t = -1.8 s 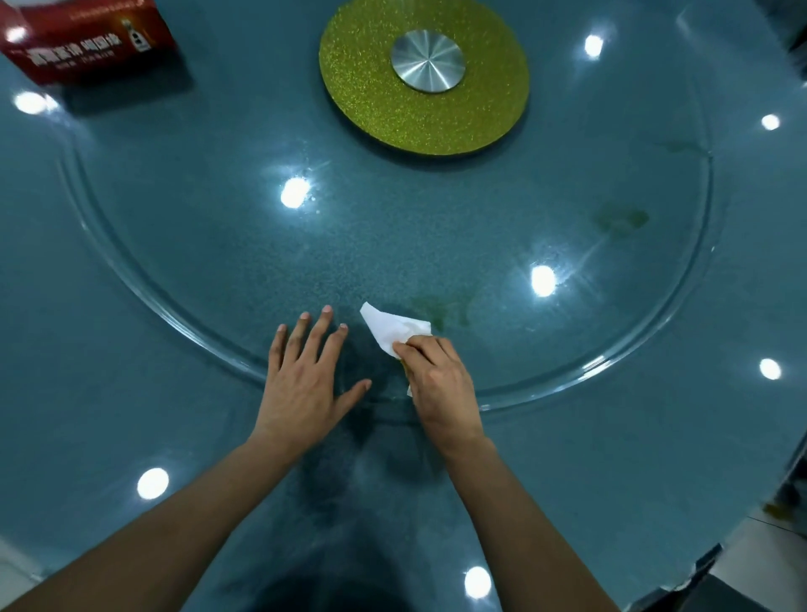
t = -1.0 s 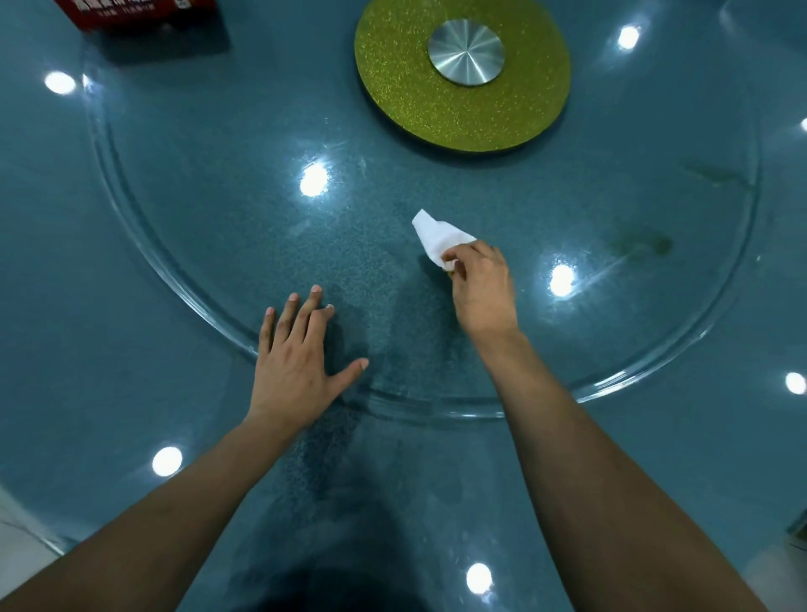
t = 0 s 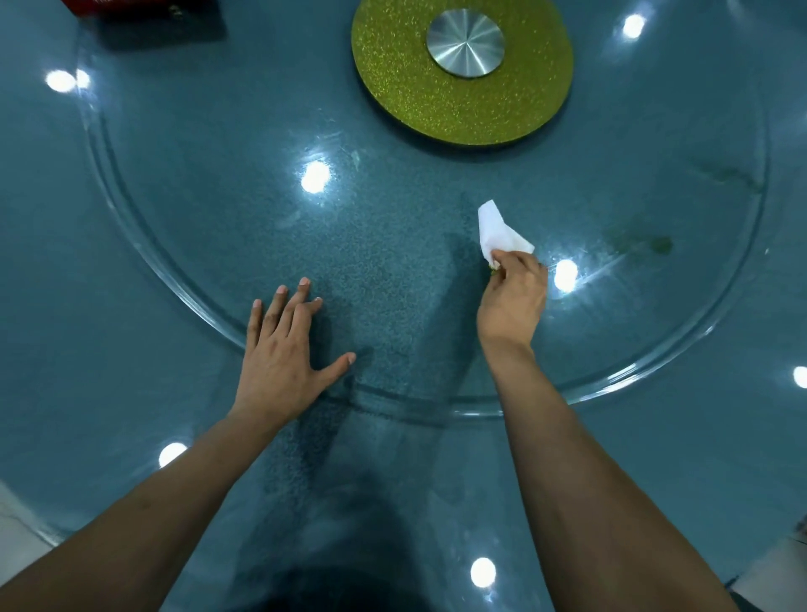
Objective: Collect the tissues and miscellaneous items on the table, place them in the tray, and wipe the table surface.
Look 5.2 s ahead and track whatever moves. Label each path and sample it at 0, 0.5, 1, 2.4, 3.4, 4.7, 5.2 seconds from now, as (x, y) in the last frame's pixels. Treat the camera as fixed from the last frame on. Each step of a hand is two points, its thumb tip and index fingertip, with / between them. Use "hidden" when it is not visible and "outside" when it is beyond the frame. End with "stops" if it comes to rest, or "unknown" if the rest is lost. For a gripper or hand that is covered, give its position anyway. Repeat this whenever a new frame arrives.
white wiping tissue: (502, 238) (379, 249) (455, 269) (481, 302) (408, 318) (424, 313) (416, 307)
left hand: (352, 354)/(314, 303) (350, 351)/(312, 301) (344, 352)/(308, 300) (312, 276)/(280, 243) (382, 362)/(353, 299) (363, 348)/(325, 285) (361, 348)/(322, 283)
right hand: (508, 277)/(501, 255) (410, 285)/(395, 268) (463, 309)/(453, 290) (498, 342)/(487, 321) (427, 349)/(416, 335) (431, 331)/(432, 322) (415, 330)/(415, 313)

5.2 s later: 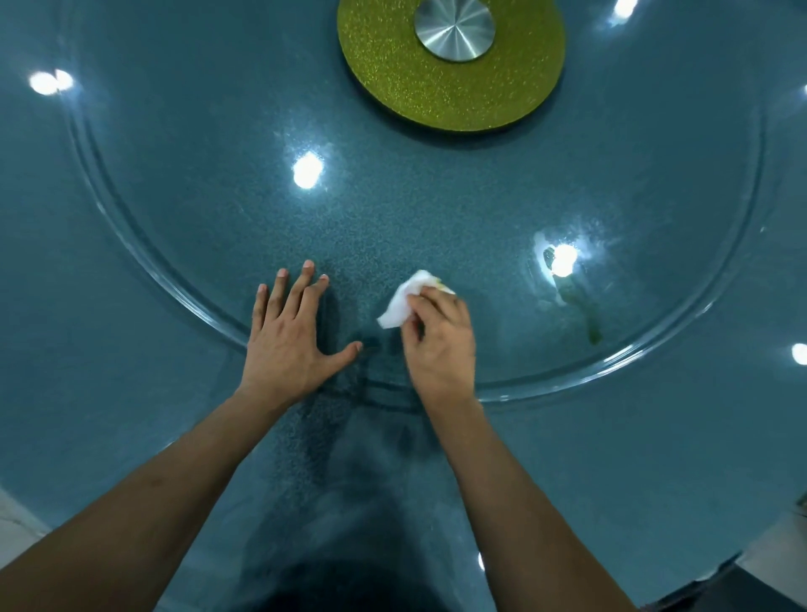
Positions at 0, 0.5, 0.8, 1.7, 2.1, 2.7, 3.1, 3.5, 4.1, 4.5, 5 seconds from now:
white wiping tissue: (414, 298) (445, 266) (403, 264) (466, 366) (429, 342) (426, 274) (467, 303) (432, 269) (482, 265) (415, 328) (472, 340)
left hand: (360, 341)/(318, 277) (343, 337)/(306, 273) (344, 324)/(290, 263) (404, 368)/(390, 306) (384, 363)/(372, 299) (380, 361)/(367, 297) (382, 361)/(369, 297) (381, 362)/(368, 299) (380, 362)/(367, 299) (379, 362)/(365, 297) (375, 372)/(375, 330)
right hand: (414, 321)/(414, 304) (451, 285)/(444, 266) (416, 288)/(403, 267) (470, 383)/(466, 366) (435, 350)/(431, 334) (438, 301)/(434, 287) (478, 319)/(474, 303) (432, 283)/(424, 268) (480, 289)/(470, 269) (432, 352)/(420, 329) (482, 368)/(471, 339)

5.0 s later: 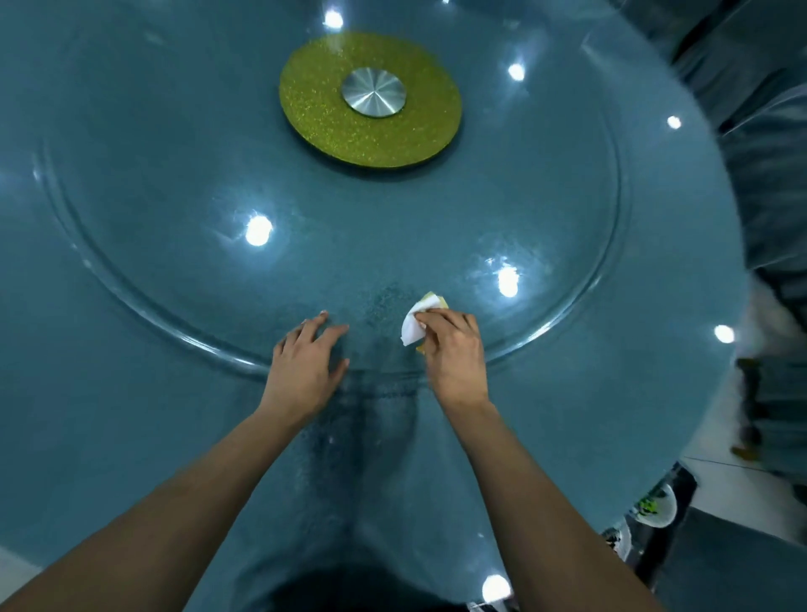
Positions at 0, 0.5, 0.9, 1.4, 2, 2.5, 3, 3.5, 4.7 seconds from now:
white wiping tissue: (422, 318) (469, 363) (534, 441) outside outside outside outside outside (639, 568)
left hand: (346, 359)/(341, 325) (400, 399)/(403, 363) (508, 497)/(515, 454) outside outside outside outside outside outside
right hand: (434, 340)/(421, 318) (485, 394)/(476, 373) (571, 505)/(565, 479) outside outside outside outside outside (703, 598)/(685, 593)

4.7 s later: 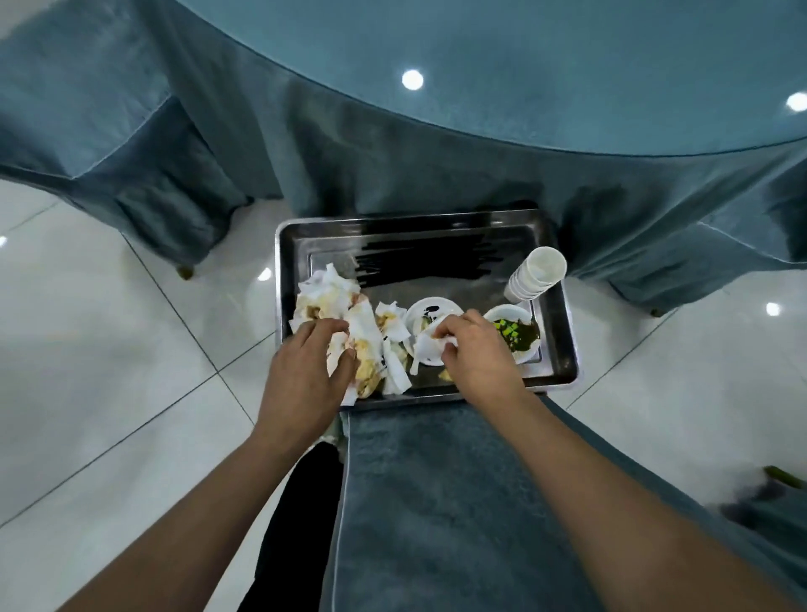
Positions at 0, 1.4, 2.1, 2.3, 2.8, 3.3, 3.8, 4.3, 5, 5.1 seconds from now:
white wiping tissue: (432, 344) (400, 339) (400, 339) (400, 339) (404, 339) (374, 363) (302, 392) (217, 410) (210, 349) (255, 336)
metal tray of dishes and used tissues: (422, 307) (422, 307) (420, 304) (421, 305) (425, 304) (401, 324) (338, 350) (261, 363) (333, 267) (396, 261)
left hand: (349, 352)/(348, 327) (329, 320)/(299, 311) (334, 317)/(298, 302) (338, 314)/(300, 297) (330, 313)/(295, 295) (280, 324)/(238, 307) (170, 341)/(124, 314) (19, 350)/outside outside outside
right hand: (450, 342)/(439, 330) (565, 316)/(572, 298) (545, 304)/(565, 277) (542, 307)/(557, 278) (552, 306)/(574, 272) (558, 316)/(582, 277) (531, 346)/(565, 299) (514, 349)/(561, 298) outside outside

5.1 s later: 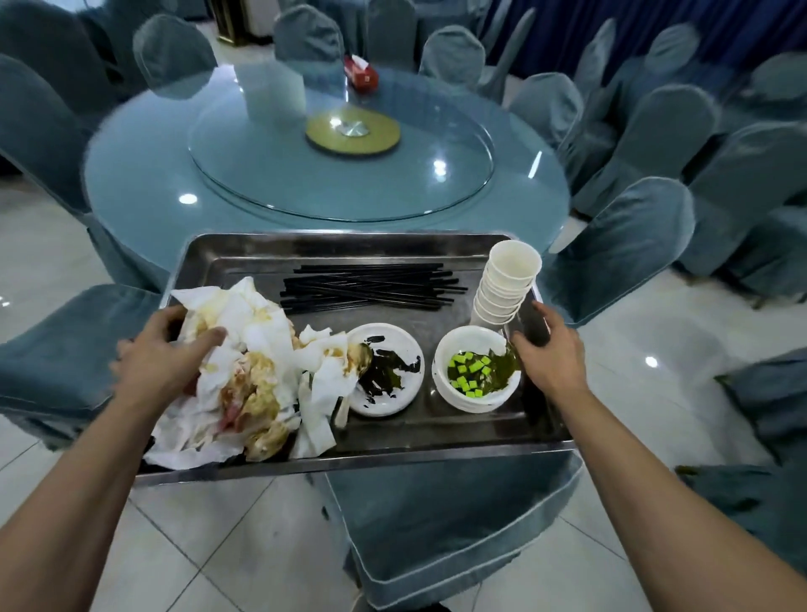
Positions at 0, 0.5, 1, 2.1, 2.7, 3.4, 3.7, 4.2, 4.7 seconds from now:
white wiping tissue: (324, 377) (448, 355) (643, 384) outside outside outside outside outside outside
metal tray of dishes and used tissues: (357, 351) (486, 339) (684, 380) outside outside outside outside outside outside
left hand: (220, 327)/(188, 313) (366, 278)/(337, 258) (551, 291)/(517, 265) outside/(756, 231) outside/(800, 175) outside outside outside outside
right hand: (510, 331)/(537, 303) (665, 359)/(695, 340) outside outside outside outside outside outside outside

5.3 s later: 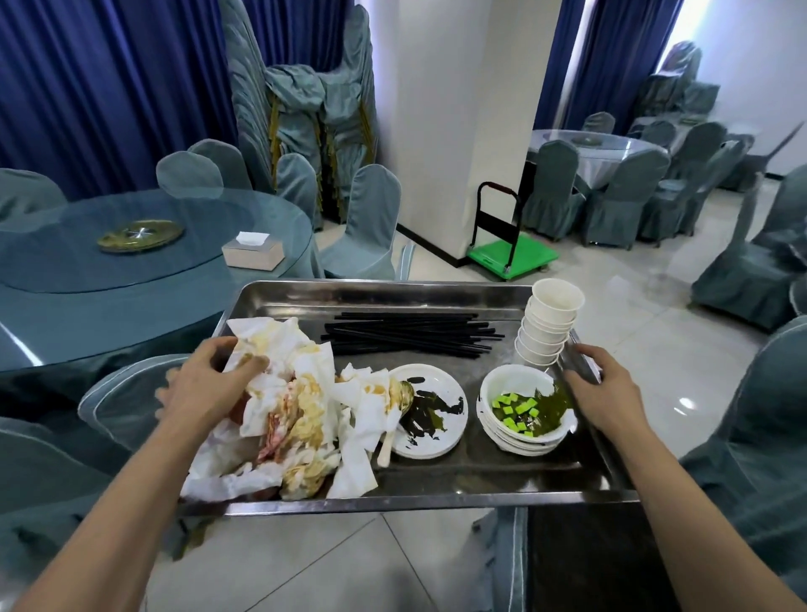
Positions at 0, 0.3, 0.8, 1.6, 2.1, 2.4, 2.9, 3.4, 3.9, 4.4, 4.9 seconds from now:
white wiping tissue: (366, 411) (386, 352) (405, 283) (489, 239) (520, 225) (527, 216) (543, 201) (572, 194) (590, 186) (597, 175) (599, 169)
metal tray of dishes and used tissues: (403, 391) (420, 338) (432, 275) (511, 237) (541, 223) (546, 215) (561, 200) (586, 193) (604, 183) (609, 172) (610, 166)
left hand: (266, 351)/(241, 336) (308, 299)/(290, 290) (357, 233)/(345, 228) (456, 201)/(447, 197) (491, 192)/(484, 188) (500, 183)/(493, 182) (519, 173)/(511, 173) (546, 169)/(537, 170) (564, 166)/(555, 166) (572, 157)/(563, 159) (577, 154)/(565, 157)
right hand: (564, 370)/(570, 346) (558, 337)/(566, 317) (548, 292)/(561, 279) (604, 254)/(619, 244) (624, 242)/(638, 234) (623, 230)/(636, 224) (628, 214)/(640, 209) (651, 202)/(661, 198) (665, 188)/(671, 184) (664, 175)/(670, 170) (657, 168)/(661, 163)

